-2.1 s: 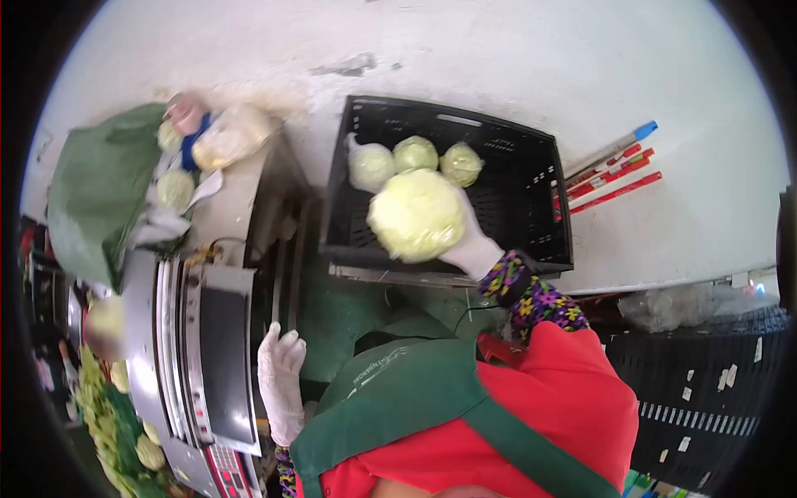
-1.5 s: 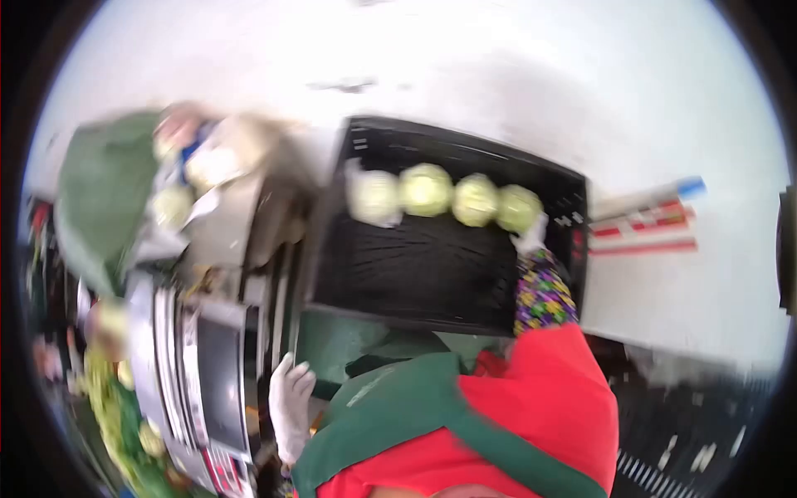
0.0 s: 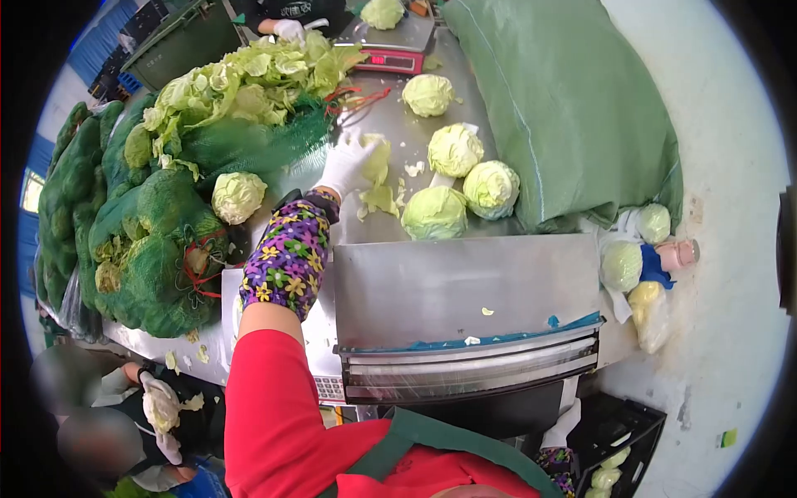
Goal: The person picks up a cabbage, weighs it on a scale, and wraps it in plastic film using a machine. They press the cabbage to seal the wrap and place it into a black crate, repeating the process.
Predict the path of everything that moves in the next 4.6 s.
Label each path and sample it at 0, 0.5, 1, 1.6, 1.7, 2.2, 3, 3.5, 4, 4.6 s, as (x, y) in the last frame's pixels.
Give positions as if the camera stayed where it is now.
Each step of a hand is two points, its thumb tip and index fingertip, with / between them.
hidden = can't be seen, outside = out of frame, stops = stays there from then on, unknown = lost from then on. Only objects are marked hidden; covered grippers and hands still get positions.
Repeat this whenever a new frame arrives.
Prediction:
pale green cabbage: (371, 159) (333, 157) (359, 188) (471, 318) (483, 314) (476, 310) (476, 310) (495, 323) (490, 330) (491, 439)
clear plastic film: hidden hidden hidden (495, 402) (495, 402) (495, 402) (484, 305) (498, 346) (490, 357) (496, 428)
left hand: (362, 186)/(383, 143) (346, 155)/(307, 143) (362, 189)/(315, 152) (468, 326)/(453, 290) (482, 322)/(446, 291) (359, 395)/(386, 374) (429, 360)/(459, 299) (461, 301)/(494, 299) (429, 324)/(483, 321) (487, 448)/(481, 421)
right hand: (574, 399)/(565, 395) (578, 395)/(568, 387) (576, 389)/(568, 383) (584, 377)/(580, 370) (577, 355)/(574, 344) (582, 357)/(565, 348) (549, 284)/(523, 285) (541, 304)/(507, 295) (545, 321)/(529, 310) (531, 425)/(496, 429)

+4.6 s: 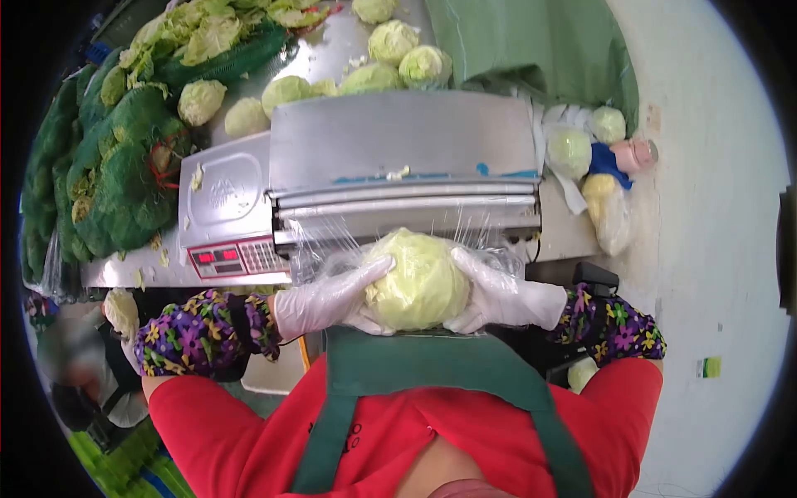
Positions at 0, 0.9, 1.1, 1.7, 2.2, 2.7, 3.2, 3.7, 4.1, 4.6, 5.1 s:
pale green cabbage: (416, 280) (419, 303) (436, 324) (453, 375) (389, 417) (439, 419) (561, 375) (559, 353) hidden hidden hidden
pale green cabbage: (286, 95) (286, 95) (286, 95) (286, 95) (286, 95) (286, 95) (286, 95) (286, 95) (286, 95) (285, 89) (206, 117)
clear plastic film: (408, 243) (416, 300) (426, 324) (407, 212) stops
left hand: (396, 260)/(401, 252) (309, 287)/(331, 295) (333, 325)/(345, 331) (421, 359)/(464, 343) (363, 394)/(380, 382) (453, 387)/(466, 394) (530, 392)/(527, 382) (315, 328)/(330, 312) (247, 110)/(238, 94) (296, 68)/(287, 67) (214, 100)/(211, 88)
right hand: (455, 253)/(427, 278) (514, 285)/(499, 305) (512, 308)/(507, 322) (463, 306)/(472, 315) (394, 383)/(380, 384) (452, 446)/(477, 412) (583, 378)/(572, 367) (576, 352)/(575, 348) (616, 351)/(619, 346) (613, 280)/(616, 273) (608, 257)/(609, 248)

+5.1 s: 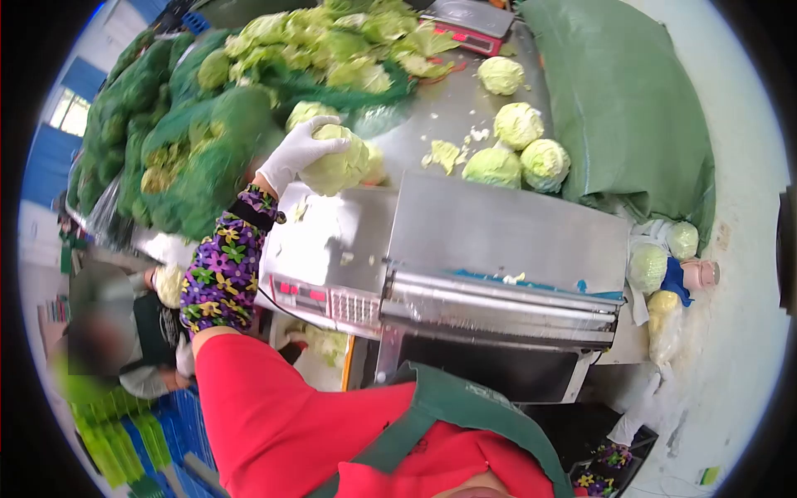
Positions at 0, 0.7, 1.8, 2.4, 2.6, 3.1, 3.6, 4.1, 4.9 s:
pale green cabbage: (334, 159) (313, 229) (526, 257) (531, 250) (521, 247) (535, 251) (535, 251) (535, 251) (504, 400)
clear plastic film: (504, 305) (504, 305) (504, 305) (504, 305) (504, 305) (504, 305) (506, 309) (532, 233) (503, 350)
left hand: (345, 144)/(339, 125) (246, 202)/(221, 191) (504, 268)/(501, 220) (538, 249)/(531, 213) (523, 244)/(512, 212) (464, 286)/(465, 247) (451, 312)/(470, 304) (487, 282)/(528, 205) (480, 366)/(507, 387)
right hand: (656, 377)/(659, 368) (672, 383)/(675, 371) (596, 250)/(545, 237) (544, 264)/(572, 226) (563, 271)/(579, 234) (587, 305)/(600, 271) (577, 323)/(580, 316) (599, 252)/(585, 225) (558, 406)/(517, 376)

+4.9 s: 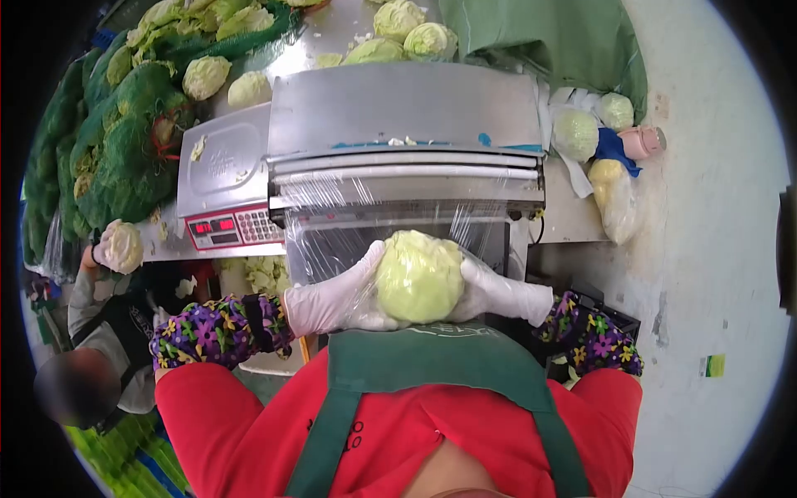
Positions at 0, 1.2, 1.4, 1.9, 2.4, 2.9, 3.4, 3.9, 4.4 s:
pale green cabbage: (418, 276) (434, 305) (445, 306) (408, 376) (371, 407) (574, 453) (560, 383) stops
clear plastic film: (408, 224) (411, 188) (411, 188) (411, 188) hidden hidden hidden hidden hidden
left hand: (378, 239)/(421, 263) (399, 303)/(399, 303) (432, 291)/(446, 292) (391, 313)/(419, 335) (353, 366)/(384, 365) (566, 451)/(580, 423) (562, 416)/(557, 399) (446, 360)/(454, 340) (215, 150)/(223, 132)
right hand: (472, 260)/(422, 242) (463, 294)/(454, 301) (460, 286)/(445, 283) (438, 302)/(441, 305) (400, 376)/(379, 368) (588, 434)/(584, 418) (569, 382)/(566, 370) (566, 383)/(564, 375) (553, 305)/(562, 292)

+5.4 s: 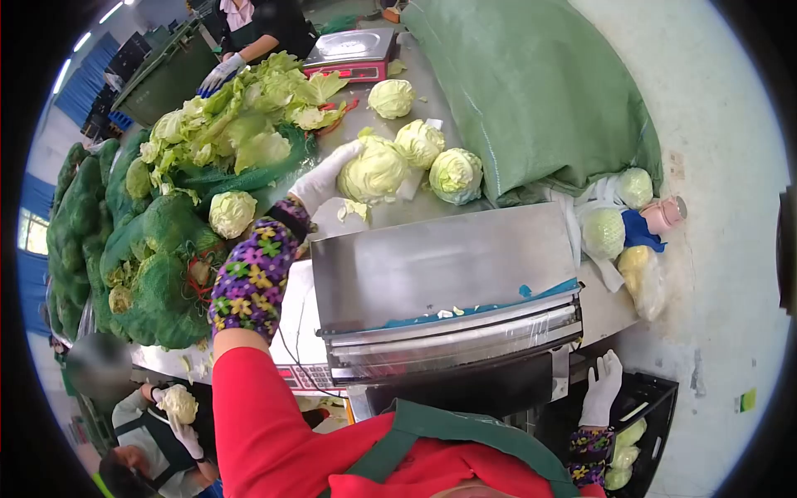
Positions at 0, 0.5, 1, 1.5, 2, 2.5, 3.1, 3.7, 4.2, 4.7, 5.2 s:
pale green cabbage: (371, 171) (381, 272) (278, 305) (269, 321) (266, 330) (252, 310) (454, 293) (455, 285) (455, 285) (455, 285) (478, 384)
clear plastic film: (460, 337) (460, 337) (460, 337) (460, 337) (460, 337) (460, 337) (460, 337) (460, 337) (455, 339) (452, 265) (463, 361)
left hand: (363, 145)/(382, 149) (376, 261)/(367, 216) (278, 296)/(255, 259) (251, 314)/(215, 295) (270, 335)/(218, 289) (216, 316)/(242, 285) (417, 262)/(447, 254) (386, 326)/(384, 291) (381, 360)/(393, 350) (424, 337)/(420, 252) (451, 366)/(478, 364)
right hand: (614, 361)/(610, 351) (622, 362)/(622, 347) (636, 382)/(634, 370) (628, 359)/(621, 345) (626, 360)/(620, 345) (609, 355)/(599, 338) (505, 271)/(483, 254) (541, 296)/(535, 267) (529, 340)/(532, 338) (526, 256)/(491, 240) (514, 392)/(496, 359)

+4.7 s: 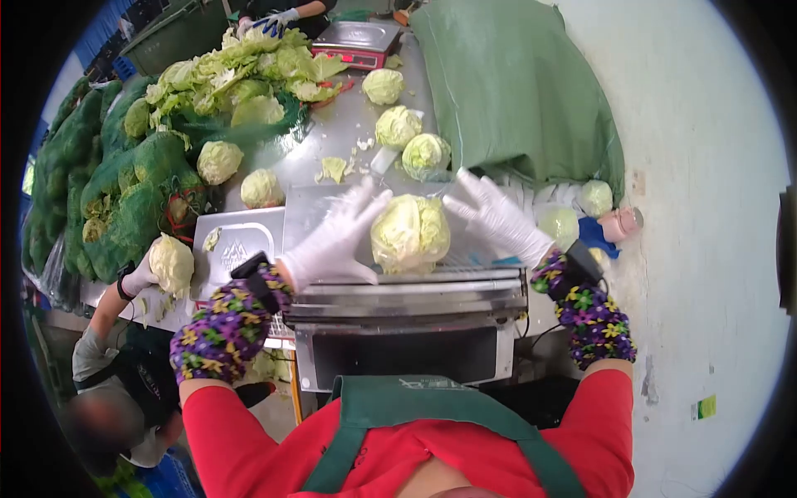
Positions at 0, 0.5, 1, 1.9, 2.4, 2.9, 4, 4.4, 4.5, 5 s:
pale green cabbage: (410, 234) (422, 326) (425, 375) (429, 400) (434, 426) (375, 473) outside (538, 470) (537, 469) (558, 496)
clear plastic film: (410, 222) (410, 308) (412, 345) (420, 401) (416, 301) hidden hidden hidden hidden hidden
left hand: (375, 274)/(383, 190) (396, 287)/(422, 304) (380, 389)/(390, 387) (357, 394)/(360, 401) (409, 422)/(434, 410) (354, 419)/(379, 438) (535, 496)/(533, 473) (508, 466)/(503, 451) (496, 462)/(492, 446) (326, 398)/(334, 378)
right hand: (477, 219)/(446, 194) (455, 330)/(440, 306) (470, 365)/(445, 385) (476, 387)/(465, 397) (442, 394)/(445, 394) (398, 420)/(397, 423) outside/(568, 490) (555, 473)/(548, 468) (551, 473)/(545, 471) (563, 431)/(575, 418)

